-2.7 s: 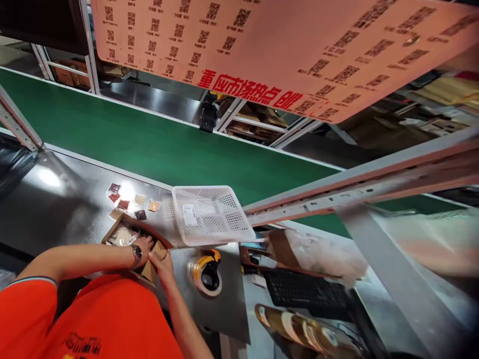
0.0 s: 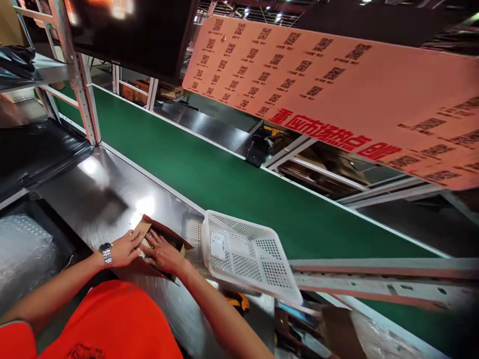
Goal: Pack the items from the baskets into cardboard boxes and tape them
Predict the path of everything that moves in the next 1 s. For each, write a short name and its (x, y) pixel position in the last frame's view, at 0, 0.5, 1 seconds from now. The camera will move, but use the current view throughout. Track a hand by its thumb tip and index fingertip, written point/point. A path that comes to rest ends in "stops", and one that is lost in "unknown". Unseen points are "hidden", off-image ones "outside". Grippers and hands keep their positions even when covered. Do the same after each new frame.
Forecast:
left hand: (140, 255)/(145, 235) (143, 264)/(148, 247) (145, 259)/(141, 245)
right hand: (147, 262)/(137, 247) (146, 255)/(139, 249) (156, 253)/(158, 251)

